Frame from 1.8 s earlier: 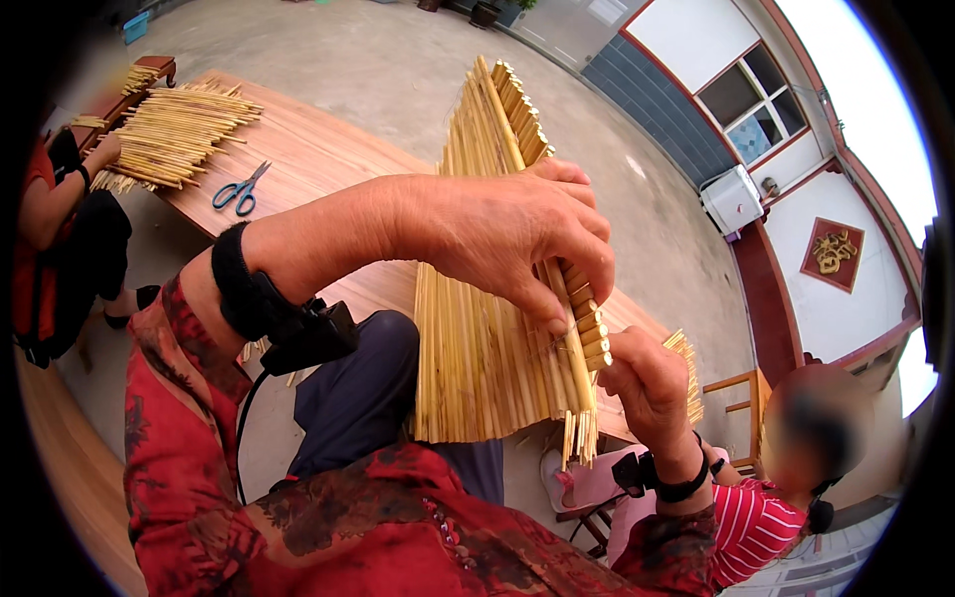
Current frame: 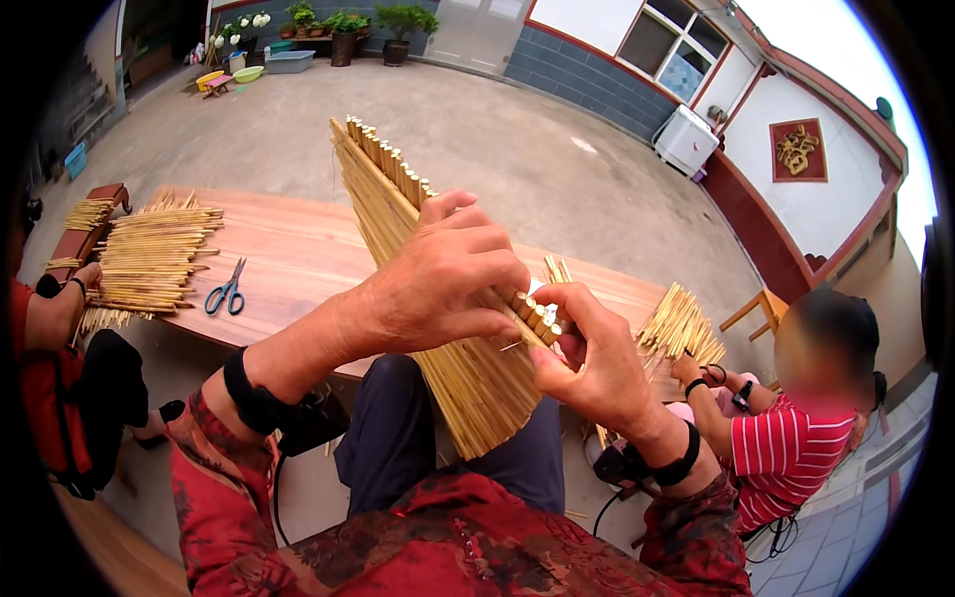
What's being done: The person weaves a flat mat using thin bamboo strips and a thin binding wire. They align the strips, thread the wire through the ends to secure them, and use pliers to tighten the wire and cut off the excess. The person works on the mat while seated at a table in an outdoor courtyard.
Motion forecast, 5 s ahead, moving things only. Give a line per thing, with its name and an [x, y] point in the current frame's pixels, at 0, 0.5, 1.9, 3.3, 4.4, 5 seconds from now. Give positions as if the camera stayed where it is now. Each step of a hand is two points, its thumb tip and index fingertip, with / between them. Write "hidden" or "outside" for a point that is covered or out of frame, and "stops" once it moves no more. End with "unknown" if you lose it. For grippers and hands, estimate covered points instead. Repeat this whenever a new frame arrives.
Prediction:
woven bamboo strip mat: [448, 340] [450, 337] [397, 262] [442, 316] [459, 242] [474, 240]
needle with thin binding thread: [512, 346] [496, 350] [531, 272] [487, 380] [574, 213] [577, 250]
right hand: [533, 354]/[541, 304] [528, 352]/[527, 287] [540, 322]/[536, 324] [492, 402]/[488, 392] [697, 266]/[691, 263] [699, 237]/[688, 221]

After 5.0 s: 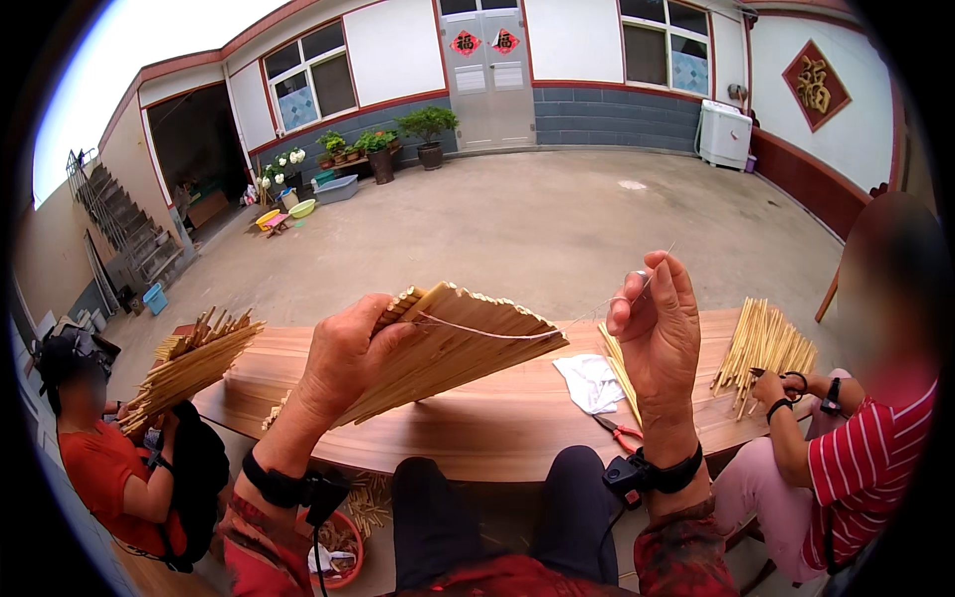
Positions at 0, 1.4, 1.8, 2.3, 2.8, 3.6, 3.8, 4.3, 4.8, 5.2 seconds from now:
woven bamboo strip mat: [440, 348] [409, 350] [415, 357] [424, 362] [432, 359] [432, 358] [457, 366] [455, 471] [456, 484] [450, 466]
needle with thin binding thread: [522, 336] [455, 331] [465, 337] [479, 345] [480, 340] [483, 334] [495, 359] [531, 542] [527, 567] [521, 527]
left hand: [409, 327]/[396, 308] [421, 287]/[409, 277] [430, 295]/[413, 286] [439, 307]/[430, 284] [444, 307]/[437, 279] [455, 300]/[445, 274] [464, 334]/[460, 296] [488, 553]/[493, 532] [478, 574]/[483, 560] [478, 545]/[488, 525]
right hand: [671, 267]/[650, 255] [473, 295]/[458, 275] [478, 304]/[461, 283] [495, 310]/[478, 292] [501, 308]/[486, 288] [508, 302]/[490, 284] [528, 340]/[508, 313] [568, 557]/[538, 543] [560, 575]/[525, 560] [545, 550]/[517, 529]

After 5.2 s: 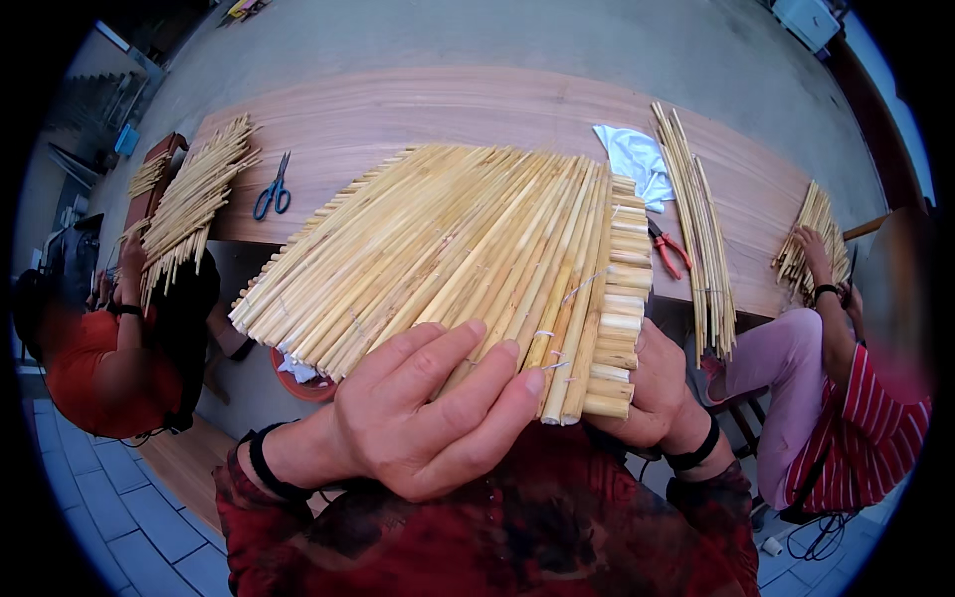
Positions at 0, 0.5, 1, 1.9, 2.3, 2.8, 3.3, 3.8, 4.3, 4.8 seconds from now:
woven bamboo strip mat: [463, 261] [418, 87] [388, 69] [381, 60] [399, 51] [410, 58] [425, 59] [475, 55] [418, 155] [495, 171]
needle with thin binding thread: [555, 364] [471, 99] [454, 56] [442, 47] [459, 39] [476, 48] [512, 51] [550, 84] [577, 201] [619, 298]
left hand: [500, 401]/[523, 383] [404, 26]/outside outside outside outside outside outside [468, 23]/outside [521, 174]/[538, 116] [548, 262]/[599, 227]
right hand: [578, 401]/[552, 371] [521, 63]/[497, 5] [487, 10]/outside outside outside outside outside [573, 23]/[560, 7] [617, 225]/[613, 204] [630, 302]/[623, 280]

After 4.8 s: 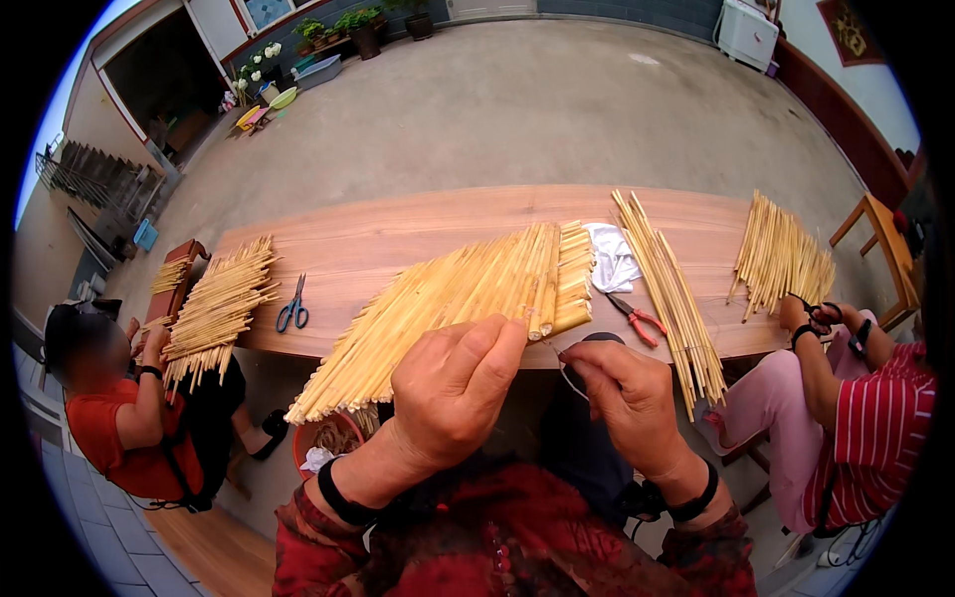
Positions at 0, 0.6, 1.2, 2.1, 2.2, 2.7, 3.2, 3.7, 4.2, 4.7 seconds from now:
woven bamboo strip mat: [455, 296] [446, 306] [443, 301] [444, 302] [445, 302] [445, 310] [457, 330] stops
needle with thin binding thread: [567, 373] [543, 384] [536, 391] [530, 390] [529, 392] [543, 408] [554, 421] hidden hidden hidden
left hand: [505, 354]/[525, 323] [492, 367]/[510, 337] [491, 381]/[498, 348] [478, 377]/[487, 344] [480, 377]/[489, 345] [495, 381]/[502, 359] [522, 424]/[526, 401] [539, 426]/[547, 408] [535, 420]/[541, 404] [513, 420]/[521, 399]
right hand: [578, 375]/[569, 359] [561, 369]/[547, 360] [545, 381]/[540, 372] [539, 375]/[528, 374] [537, 376]/[529, 375] [540, 376]/[525, 355] [560, 416]/[546, 403] [578, 415]/[562, 413] [572, 415]/[553, 416] [548, 400]/[537, 408]

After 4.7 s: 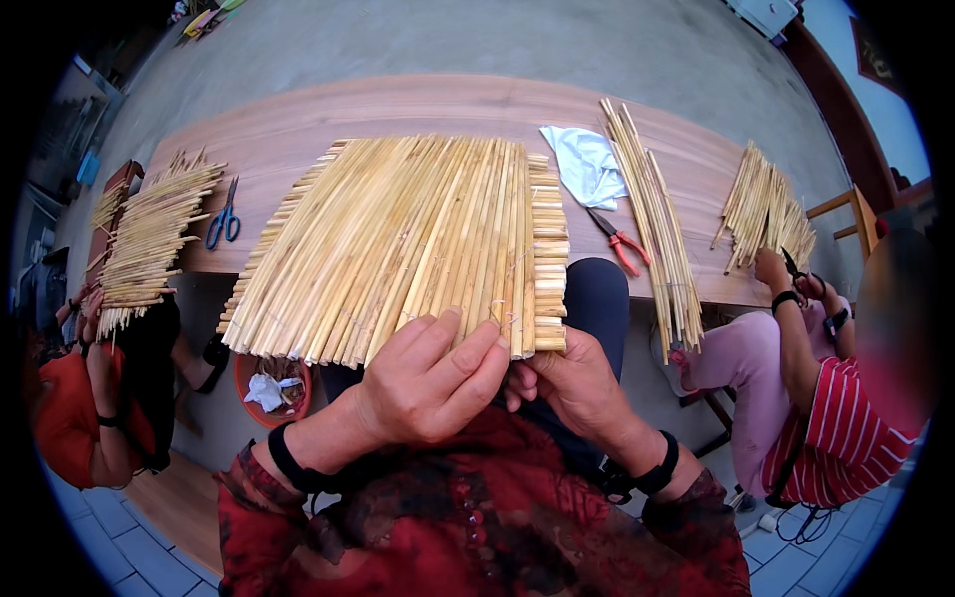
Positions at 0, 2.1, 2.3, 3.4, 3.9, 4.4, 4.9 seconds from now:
woven bamboo strip mat: [415, 242] [373, 252] [368, 249] [362, 242] [360, 231] [367, 232] [369, 226]
needle with thin binding thread: hidden hidden hidden hidden hidden [443, 295] [425, 331]
left hand: [485, 367]/[498, 345] [443, 377]/[447, 357] [448, 371]/[452, 356] [446, 355]/[448, 350] [439, 348]/[439, 341] [434, 351]/[438, 342] [433, 332]/[445, 312]
right hand: [526, 340]/[511, 348] [475, 353]/[470, 344] [474, 356]/[471, 345] [449, 332]/[447, 326] [455, 331]/[456, 325] [468, 216]/[451, 227] [413, 277]/[415, 291]

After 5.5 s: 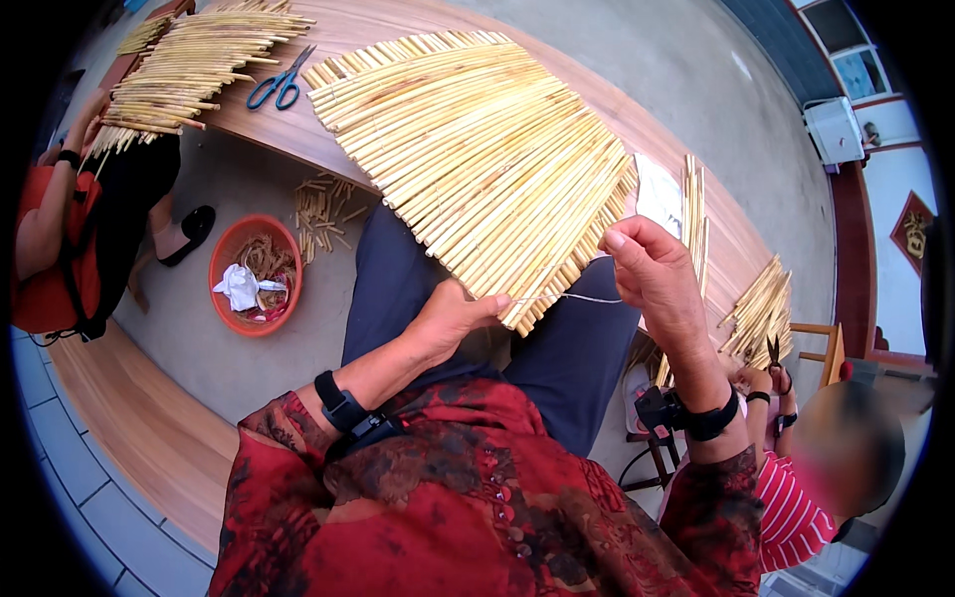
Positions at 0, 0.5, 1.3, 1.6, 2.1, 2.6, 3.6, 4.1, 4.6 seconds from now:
woven bamboo strip mat: [477, 161] [476, 172] [474, 179] [474, 178] [475, 178] [474, 173] [494, 148] [634, 221] [654, 230]
needle with thin binding thread: [591, 298] [520, 311] [517, 314] [516, 312] [520, 313] [519, 312] [583, 286] hidden hidden
left hand: [507, 295]/[510, 270] [478, 299]/[493, 291] [473, 279]/[488, 274] [473, 279]/[488, 276] unknown
right hand: [607, 235]/[603, 247] [536, 329]/[533, 311] [530, 320]/[528, 312] [530, 318]/[528, 312] [534, 313]/[531, 308] [536, 311]/[532, 308] [580, 357]/[605, 304] [704, 335]/[748, 305] [722, 372]/[750, 332]

